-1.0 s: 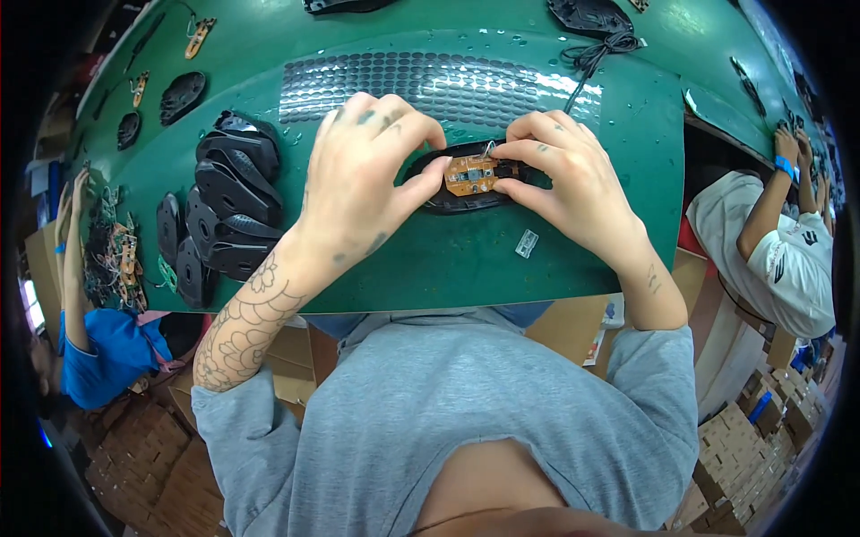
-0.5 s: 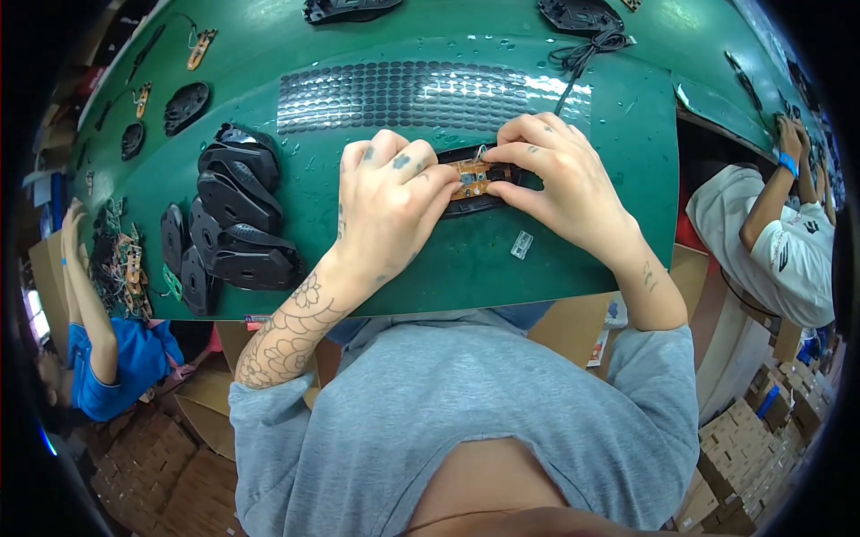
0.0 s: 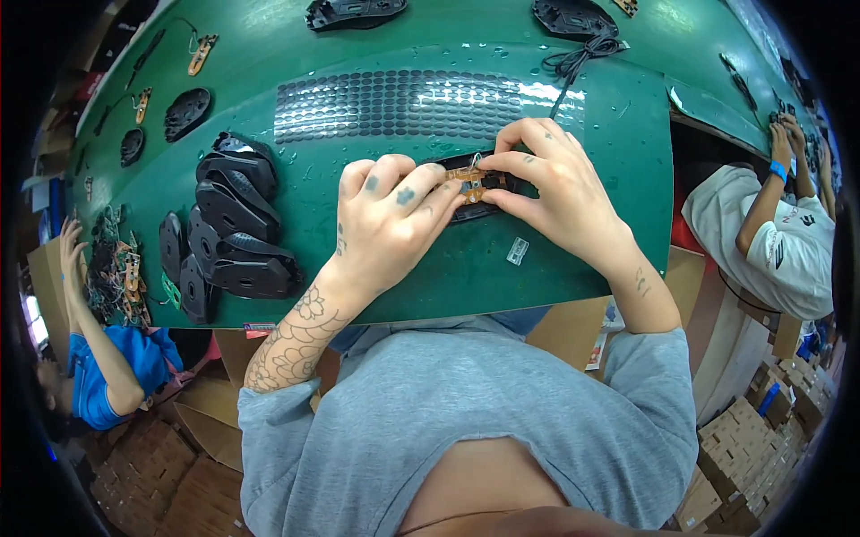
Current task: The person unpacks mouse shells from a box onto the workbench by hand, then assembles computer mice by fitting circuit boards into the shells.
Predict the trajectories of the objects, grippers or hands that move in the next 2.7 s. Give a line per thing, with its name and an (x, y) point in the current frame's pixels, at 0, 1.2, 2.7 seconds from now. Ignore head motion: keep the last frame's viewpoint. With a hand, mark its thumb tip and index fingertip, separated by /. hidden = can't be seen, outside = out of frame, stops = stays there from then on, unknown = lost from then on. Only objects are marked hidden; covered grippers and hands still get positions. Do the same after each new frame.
left hand: (450, 195)/(454, 185) (458, 188)/(472, 161) (465, 187)/(470, 170)
right hand: (499, 195)/(490, 168) (506, 175)/(497, 161) unknown

